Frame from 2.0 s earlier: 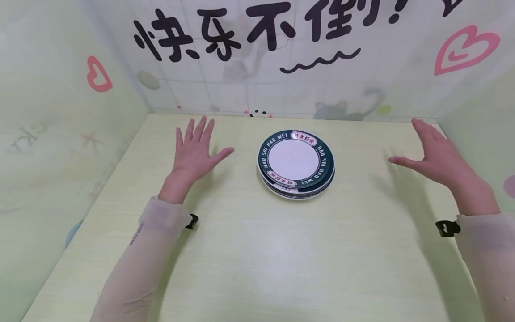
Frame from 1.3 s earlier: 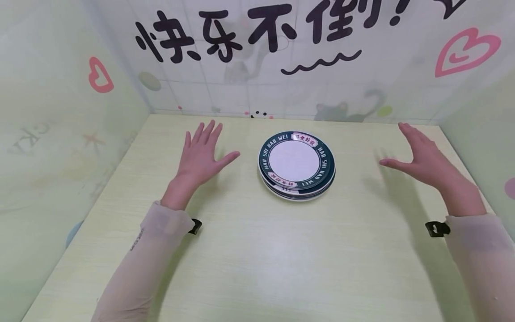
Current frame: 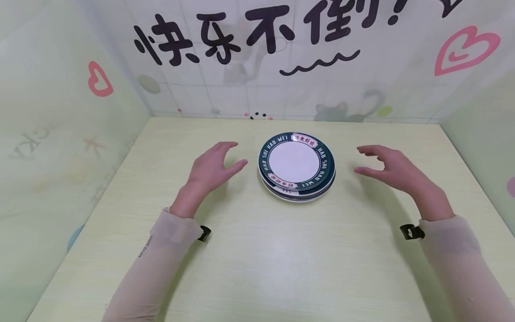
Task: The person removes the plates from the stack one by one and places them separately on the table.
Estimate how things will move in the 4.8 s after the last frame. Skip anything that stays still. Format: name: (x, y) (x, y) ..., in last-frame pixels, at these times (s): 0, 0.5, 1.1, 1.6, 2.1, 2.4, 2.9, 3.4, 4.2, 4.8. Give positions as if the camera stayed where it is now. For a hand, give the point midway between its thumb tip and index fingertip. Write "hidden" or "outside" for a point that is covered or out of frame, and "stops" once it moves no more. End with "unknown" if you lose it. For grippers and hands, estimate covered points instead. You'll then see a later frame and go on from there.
small white plate with green lettered rim: (295, 162) (295, 162) (295, 162) (295, 162) (295, 162) (294, 162) (293, 163) (292, 164) (289, 163) (282, 165)
left hand: (234, 152) (240, 156) (248, 155) (253, 156) (256, 157) (256, 159) (256, 159) (254, 158) (250, 157) (244, 158)
right hand: (349, 160) (337, 163) (325, 167) (317, 167) stops

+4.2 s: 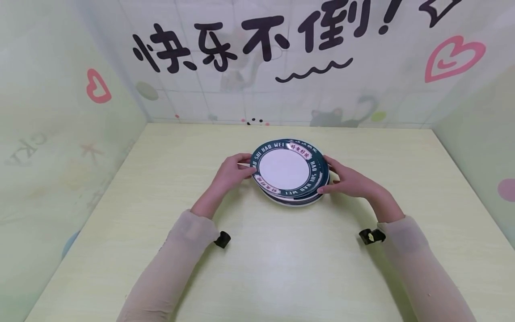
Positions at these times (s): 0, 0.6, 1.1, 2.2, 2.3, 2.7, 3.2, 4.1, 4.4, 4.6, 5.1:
small white plate with green lettered rim: (286, 168) (279, 170) (275, 170) (263, 169) (260, 168) (249, 165) (237, 157) (228, 148) (226, 145) (226, 143) (226, 141)
left hand: (247, 162) (241, 163) (237, 164) (222, 164) (220, 164) (210, 162) (197, 159) (190, 154) (191, 153) stops

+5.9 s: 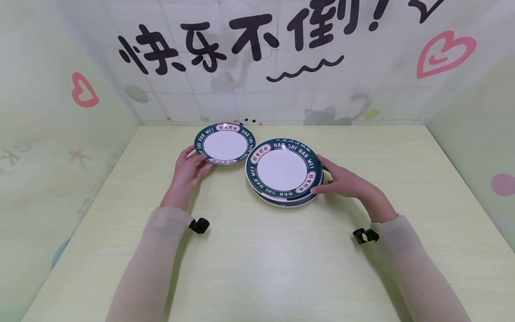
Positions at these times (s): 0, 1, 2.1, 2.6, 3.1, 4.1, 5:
left hand: (193, 150) (199, 150) (207, 152) (217, 157) (225, 160) (240, 164) (245, 163)

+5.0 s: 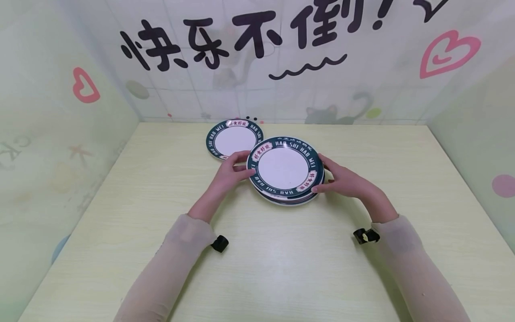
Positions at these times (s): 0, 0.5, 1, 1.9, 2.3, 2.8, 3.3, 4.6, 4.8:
small white plate with green lettered rim: (283, 167) (283, 167) (282, 167) (281, 168) (278, 168) (269, 168) (264, 167) (239, 157) (236, 156)
left hand: (246, 161) (245, 161) (245, 161) (242, 160) (238, 158) (230, 156) (225, 155) (201, 151) (197, 151)

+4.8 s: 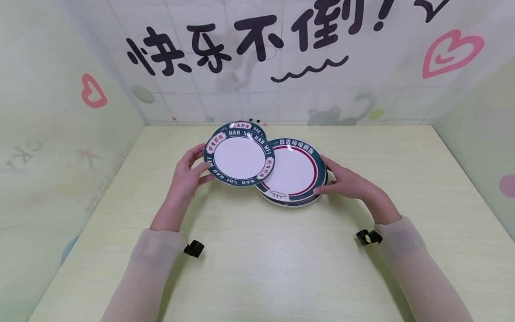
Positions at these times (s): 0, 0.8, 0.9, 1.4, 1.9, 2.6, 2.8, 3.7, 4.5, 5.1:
small white plate with green lettered rim: (239, 157) (226, 153) (225, 153) (218, 149) (210, 146) (198, 142) (196, 141) (184, 140) stops
left hand: (201, 153) (188, 151) (187, 151) (180, 150) (175, 151) (164, 151) (162, 150) (156, 152) (154, 152) (157, 156)

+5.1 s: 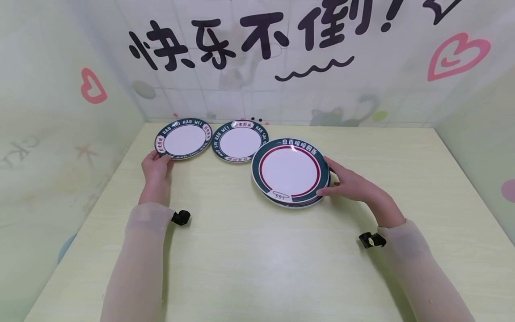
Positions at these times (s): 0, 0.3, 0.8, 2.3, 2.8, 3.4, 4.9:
left hand: (157, 153) (151, 152) (148, 147) (176, 151) (183, 154) (195, 161) (241, 171)

